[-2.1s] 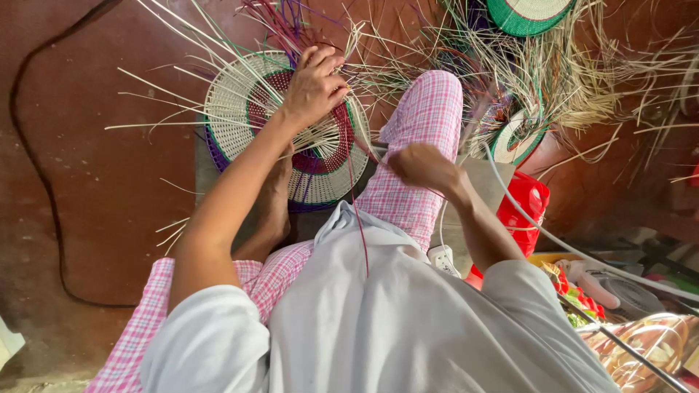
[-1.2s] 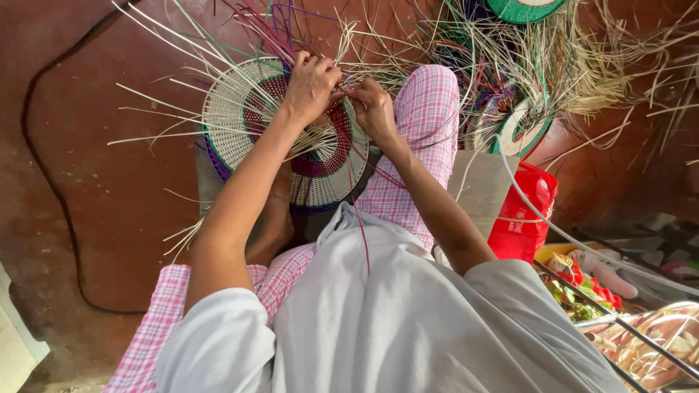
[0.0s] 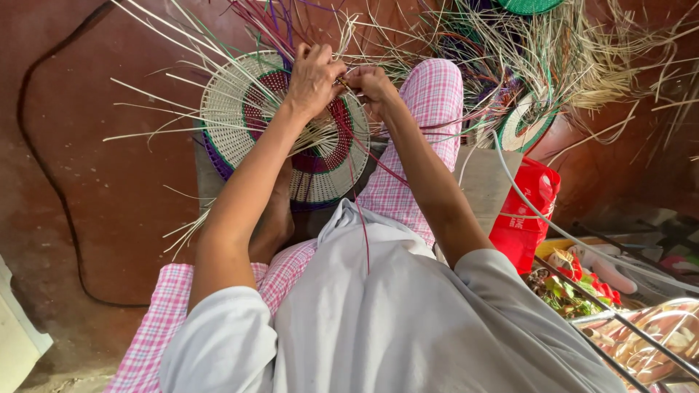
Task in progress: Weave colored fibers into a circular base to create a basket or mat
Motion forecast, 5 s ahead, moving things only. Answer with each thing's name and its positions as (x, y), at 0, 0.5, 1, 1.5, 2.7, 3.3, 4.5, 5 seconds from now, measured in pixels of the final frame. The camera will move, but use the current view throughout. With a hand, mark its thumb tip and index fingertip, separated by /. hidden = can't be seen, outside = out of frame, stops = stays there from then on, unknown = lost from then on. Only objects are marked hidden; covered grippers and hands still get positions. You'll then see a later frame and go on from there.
left hand: (343, 85)/(340, 70) (337, 73)/(332, 75) (334, 99)/(330, 108) (320, 110)/(317, 118) (277, 53)/(276, 51) (320, 104)/(316, 106) (246, 186)/(239, 188) (325, 91)/(323, 104)
right hand: (348, 78)/(346, 81) (360, 62)/(360, 64) (309, 142)/(309, 146) (341, 85)/(343, 87) (325, 107)/(322, 110) (320, 105)/(328, 108) (296, 143)/(288, 133) (346, 78)/(356, 92)

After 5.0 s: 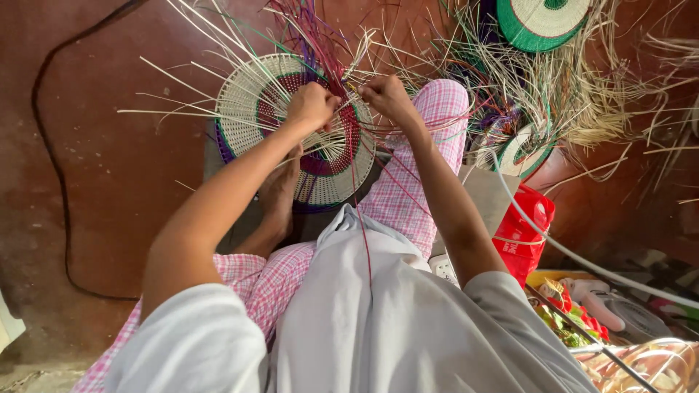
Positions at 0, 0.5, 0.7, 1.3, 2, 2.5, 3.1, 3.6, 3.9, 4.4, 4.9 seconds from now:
long dark red weaving strands: (400, 169) (400, 169) (400, 169) (377, 129) (326, 61) (311, 51) (307, 57) (309, 60) (320, 57) stops
left hand: (339, 99)/(336, 112) (321, 44)/(324, 47) (300, 13)/(304, 16) (328, 109)/(323, 117) (333, 102)/(338, 110) (333, 111)/(337, 105) (341, 109)/(339, 113) (343, 102)/(336, 115) (345, 108)/(339, 114) (353, 104)/(344, 114) (352, 106)/(343, 120)
right hand: (359, 90)/(367, 104) (359, 93)/(360, 100) (361, 92)/(360, 100) (338, 147)/(329, 123) (342, 121)/(347, 120) (330, 106)/(344, 101) (341, 113)/(346, 111) (340, 115)/(346, 111) (334, 86)/(339, 83) (343, 89)/(346, 89) (342, 88)/(342, 83)

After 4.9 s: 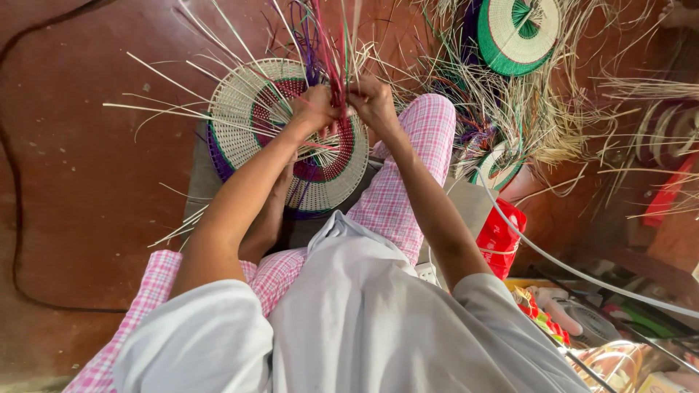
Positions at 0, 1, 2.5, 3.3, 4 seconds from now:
round cream and maroon woven basket with loose spokes: (288, 135) (289, 136) (294, 134) (302, 132) (296, 133)
long dark red weaving strands: (333, 63) (345, 116) (409, 163) (412, 167) (397, 193)
left hand: (353, 115)/(344, 129) (352, 112)/(340, 130) (349, 63)/(327, 19) (373, 163)/(389, 126) (349, 94)/(346, 85)
right hand: (343, 97)/(345, 93) (348, 91)/(348, 86) (440, 161)/(436, 174) (443, 111)/(457, 93) (429, 171)/(419, 172)

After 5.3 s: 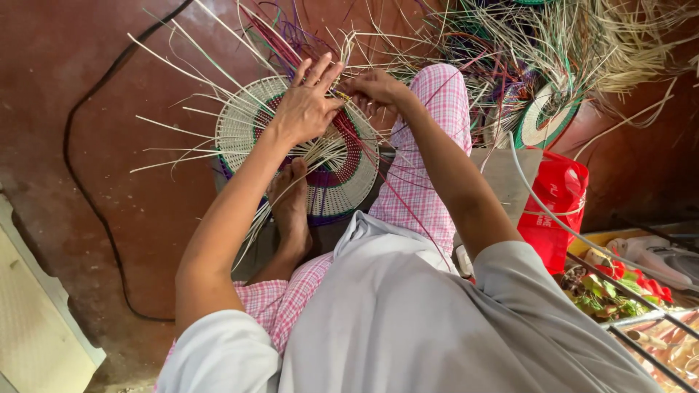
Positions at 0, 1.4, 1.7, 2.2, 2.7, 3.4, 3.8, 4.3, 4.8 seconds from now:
left hand: (337, 114)/(343, 106) (350, 93)/(329, 99) (346, 100)/(328, 97) (327, 90)/(323, 97) (345, 99)/(339, 92) (345, 103)/(340, 95) (343, 101)/(340, 95) (352, 94)/(339, 98) (338, 78)/(341, 68)
right hand: (347, 84)/(345, 94) (349, 101)/(354, 109) (318, 140)/(321, 141) (346, 96)/(353, 108) (346, 99)/(346, 98) (360, 69)/(360, 71) (398, 27)/(401, 23) (316, 125)/(310, 129) (347, 98)/(350, 102)

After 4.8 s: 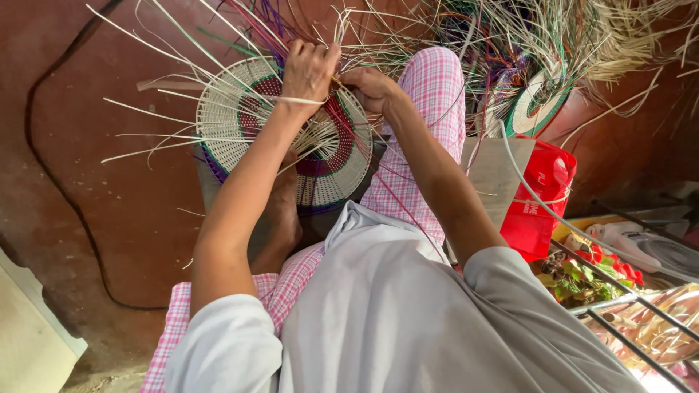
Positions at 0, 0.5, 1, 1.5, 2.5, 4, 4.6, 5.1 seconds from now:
long dark red weaving strands: (391, 192) (391, 192) (391, 192) (391, 192) (392, 178) (408, 203) (372, 165) (322, 95)
left hand: (330, 57)/(334, 47) (325, 79)/(330, 78) (335, 71)/(321, 61) (320, 68)/(322, 54) (360, 115)/(364, 111) (257, 203)/(255, 205) (321, 92)/(321, 102) (320, 101)/(322, 99)
right hand: (339, 80)/(343, 84) (352, 45)/(351, 46) (347, 44)/(341, 50) (345, 70)/(352, 86) outside (320, 142)/(302, 128) (387, 185)/(397, 183) (324, 106)/(315, 103)

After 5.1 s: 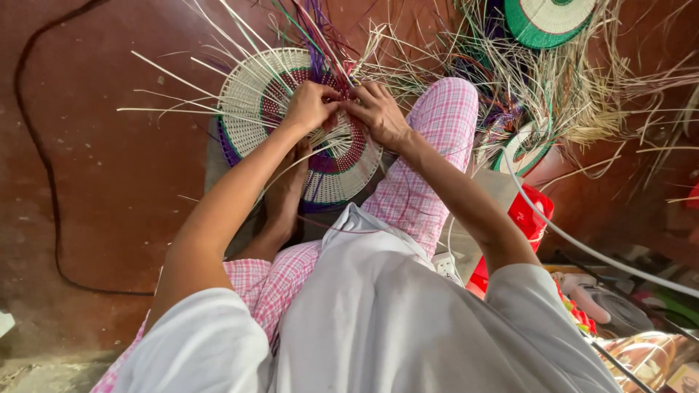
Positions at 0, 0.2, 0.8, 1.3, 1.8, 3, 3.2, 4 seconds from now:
long dark red weaving strands: (347, 98) (349, 66) (340, 51) (315, 57) (341, 117) (358, 157) (355, 163) (363, 156)
left hand: (343, 103)/(344, 102) (343, 107)/(341, 105) (345, 101)/(344, 103) (349, 101)/(347, 102) (345, 104)/(342, 105) (349, 95)/(347, 97) (353, 100)/(342, 107) (357, 89)/(342, 100)
right hand: (347, 108)/(340, 104) (375, 68)/(369, 78) (342, 77)/(342, 75) (340, 77)/(343, 79) (349, 89)/(346, 92) (351, 96)/(351, 92) (354, 91)/(358, 89) (352, 77)/(353, 72)

